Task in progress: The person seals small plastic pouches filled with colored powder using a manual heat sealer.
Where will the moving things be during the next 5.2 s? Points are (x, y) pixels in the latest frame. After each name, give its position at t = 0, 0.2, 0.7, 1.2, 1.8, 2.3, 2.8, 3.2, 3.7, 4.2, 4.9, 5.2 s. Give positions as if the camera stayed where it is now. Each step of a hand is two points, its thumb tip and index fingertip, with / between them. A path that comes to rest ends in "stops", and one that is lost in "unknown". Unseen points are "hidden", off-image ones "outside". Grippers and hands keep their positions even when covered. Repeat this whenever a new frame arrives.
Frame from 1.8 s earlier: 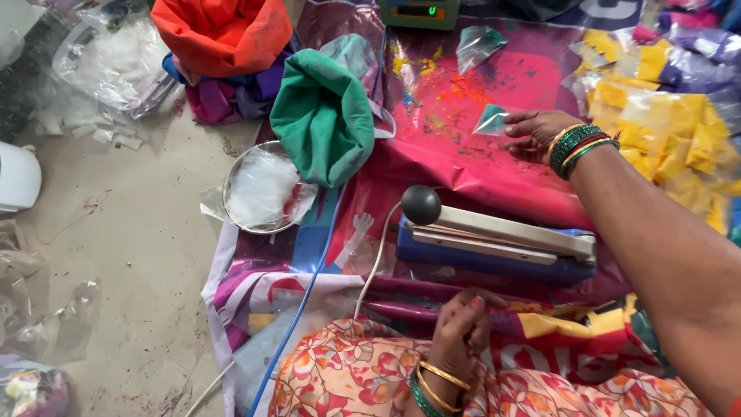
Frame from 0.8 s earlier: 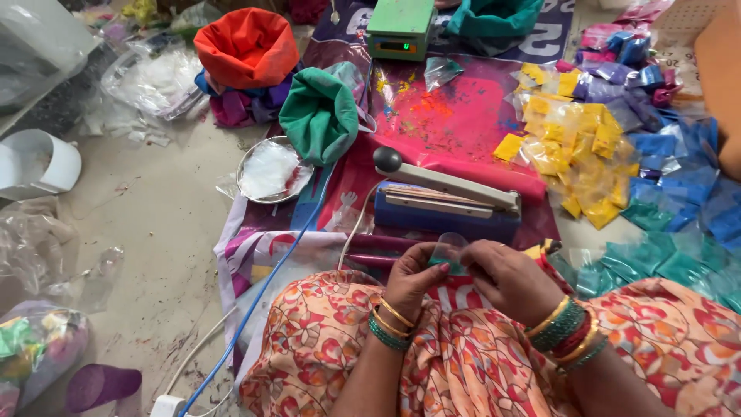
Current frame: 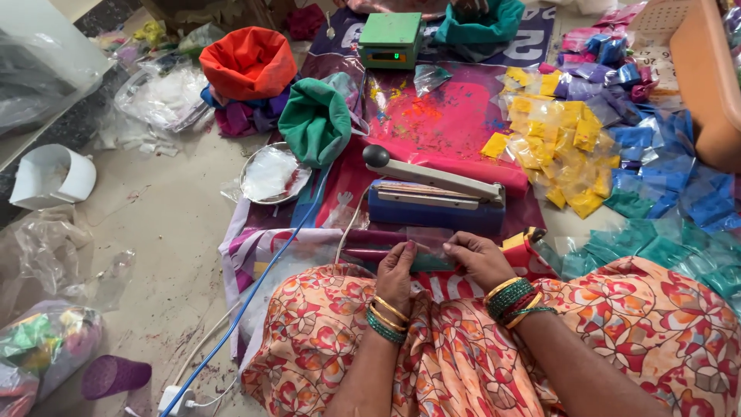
small pouch of teal powder: (427, 248) (430, 249) (428, 254) (432, 240) (422, 223) (425, 208) (435, 202) stops
left hand: (409, 244)/(422, 247) (421, 245)/(425, 246) (413, 245)/(413, 245) (418, 234)/(421, 234) (389, 186)/(372, 174) (397, 122)/(375, 106) (396, 139)/(375, 136) (393, 141)/(372, 138) (397, 137)/(372, 127) (394, 127)/(363, 102) (419, 207)/(416, 210) (421, 205)/(419, 205)
right hand: (445, 248)/(445, 254) (441, 253)/(440, 253) (444, 253)/(442, 253) (437, 252)/(438, 248) (428, 232)/(424, 231) (427, 215)/(424, 217) (437, 210)/(435, 208) (441, 206)/(439, 212) (477, 213)/(458, 224) (475, 213)/(445, 220) (443, 207)/(436, 211) (446, 204)/(441, 203)

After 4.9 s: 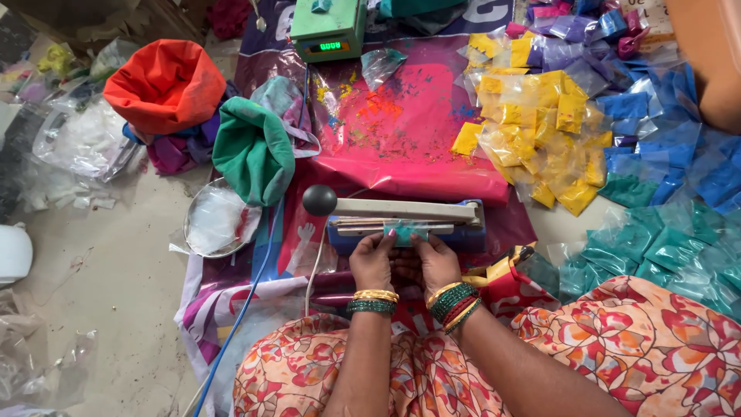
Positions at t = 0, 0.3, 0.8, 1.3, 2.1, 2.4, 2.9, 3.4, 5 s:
small pouch of teal powder: (406, 231) (406, 228) (398, 251) (392, 289) (408, 290) (409, 288) (409, 288) (411, 285) hidden
left hand: (391, 232)/(390, 235) (393, 230)/(391, 229) (385, 263)/(382, 258) (381, 289)/(381, 287) (394, 292)/(394, 293) (395, 290)/(396, 289) (390, 291)/(391, 292) (388, 289)/(389, 290) (484, 352)/(477, 346)
right hand: (415, 234)/(409, 237) (418, 230)/(413, 227) (407, 244)/(405, 236) (412, 269)/(409, 271) (421, 281)/(423, 285) (421, 277)/(426, 284) (424, 274)/(428, 280) (425, 277)/(431, 282) (464, 197)/(469, 187)

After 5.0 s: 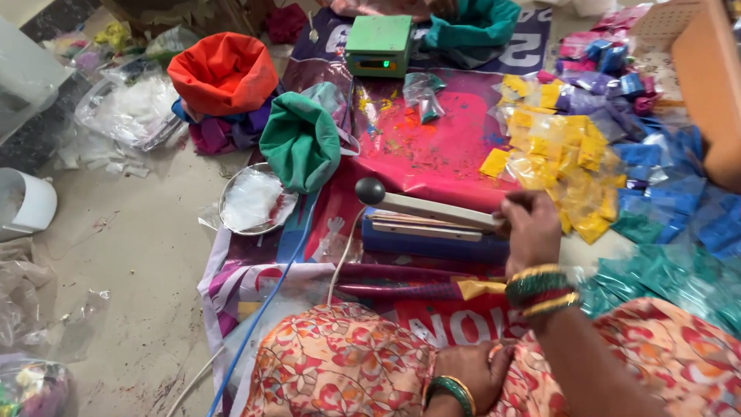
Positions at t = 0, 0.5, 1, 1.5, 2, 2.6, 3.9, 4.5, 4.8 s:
small pouch of teal powder: (430, 109) (435, 110) (442, 90) (439, 269) (430, 294) (449, 308) (450, 300) (454, 310) (443, 283)
right hand: (507, 202)/(512, 194) (434, 123)/(435, 115) (455, 109)/(451, 95) (470, 320)/(447, 276) (483, 311)/(457, 277) (482, 324)/(477, 305) (471, 314)/(461, 308) (469, 312)/(474, 299) (455, 306)/(457, 276)

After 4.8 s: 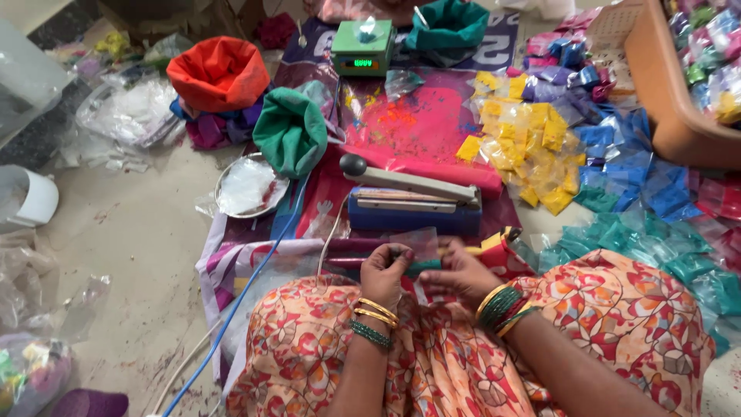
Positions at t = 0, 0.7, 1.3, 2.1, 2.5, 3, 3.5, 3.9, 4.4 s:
small pouch of teal powder: (418, 253) (392, 232) (411, 216) (415, 216) (415, 216) (415, 216) (413, 212) (397, 230) (383, 256)
left hand: (411, 253)/(410, 252) (356, 171)/(337, 160) (382, 138)/(347, 127) (375, 150)/(349, 148) (378, 151)/(349, 146) (387, 207)/(377, 208) (405, 209)/(401, 211) (390, 239)/(387, 235) (374, 258)/(374, 256)
right hand: (427, 270)/(430, 245) (404, 239)/(401, 240) (413, 215)/(412, 213) (405, 241)/(413, 231) (406, 248)/(413, 234) (417, 226)/(418, 227) (428, 211)/(424, 211) (407, 226)/(406, 226) (407, 253)/(402, 256)

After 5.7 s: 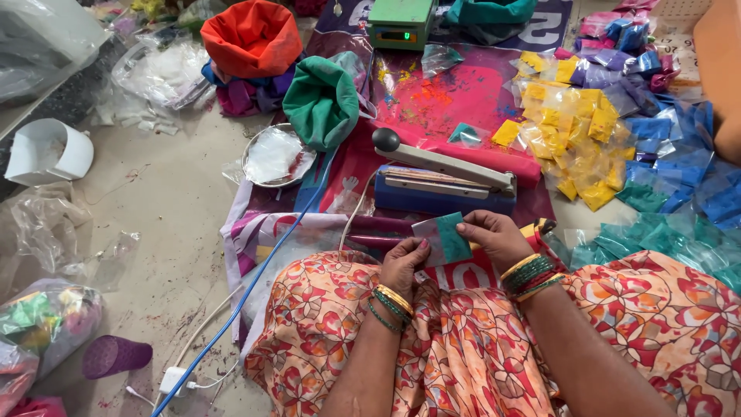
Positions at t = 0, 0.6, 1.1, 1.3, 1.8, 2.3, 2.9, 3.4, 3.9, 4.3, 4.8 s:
small pouch of teal powder: (443, 239) (587, 172) hidden hidden hidden hidden hidden hidden hidden hidden hidden
small pouch of teal powder: (468, 136) (468, 136) (468, 136) (468, 136) (474, 130) (470, 138) (449, 239) (442, 239) (435, 230) (433, 233) (441, 228)
left hand: (425, 243)/(427, 242) (417, 241)/(422, 239) (432, 243)/(436, 242) (456, 249)/(461, 244) (479, 257)/(489, 252) (461, 251)/(466, 231) (444, 243)/(447, 234) (425, 234)/(435, 234) (421, 231)/(424, 228) stops
right hand: (461, 226)/(458, 227) (604, 186)/(608, 189) (543, 178)/(546, 175) (509, 142)/(510, 144) (489, 131)/(493, 132) (497, 143)/(498, 136) (468, 259)/(457, 238) (461, 252)/(469, 228) (445, 240)/(445, 238) (452, 231)/(446, 232) (452, 231)/(445, 231)

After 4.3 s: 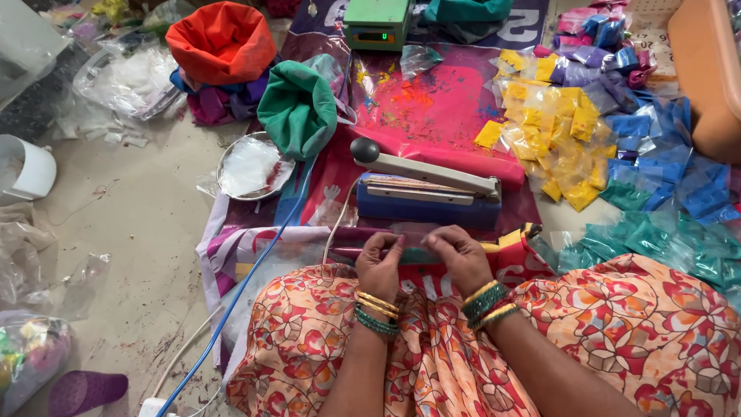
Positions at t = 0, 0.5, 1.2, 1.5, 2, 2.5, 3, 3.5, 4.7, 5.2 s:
small pouch of teal powder: (415, 243) (423, 239) (419, 237) (410, 225) (411, 218) (408, 211) (426, 198) (428, 198) (426, 201) (424, 203)
left hand: (403, 239)/(403, 240) (406, 240)/(405, 239) (403, 231)/(403, 233) (392, 216)/(394, 222) (391, 209)/(389, 207) (384, 117)/(365, 98) (394, 128)/(362, 128) (385, 134)/(359, 147) (376, 135)/(347, 118) (409, 197)/(406, 205)
right hand: (434, 240)/(429, 241) (434, 239)/(427, 240) (410, 274)/(403, 248) (414, 253)/(407, 238) (422, 230)/(417, 222) (417, 217)/(412, 217) (431, 203)/(428, 200) (432, 201)/(430, 201) (421, 218)/(429, 213) (437, 201)/(432, 207)

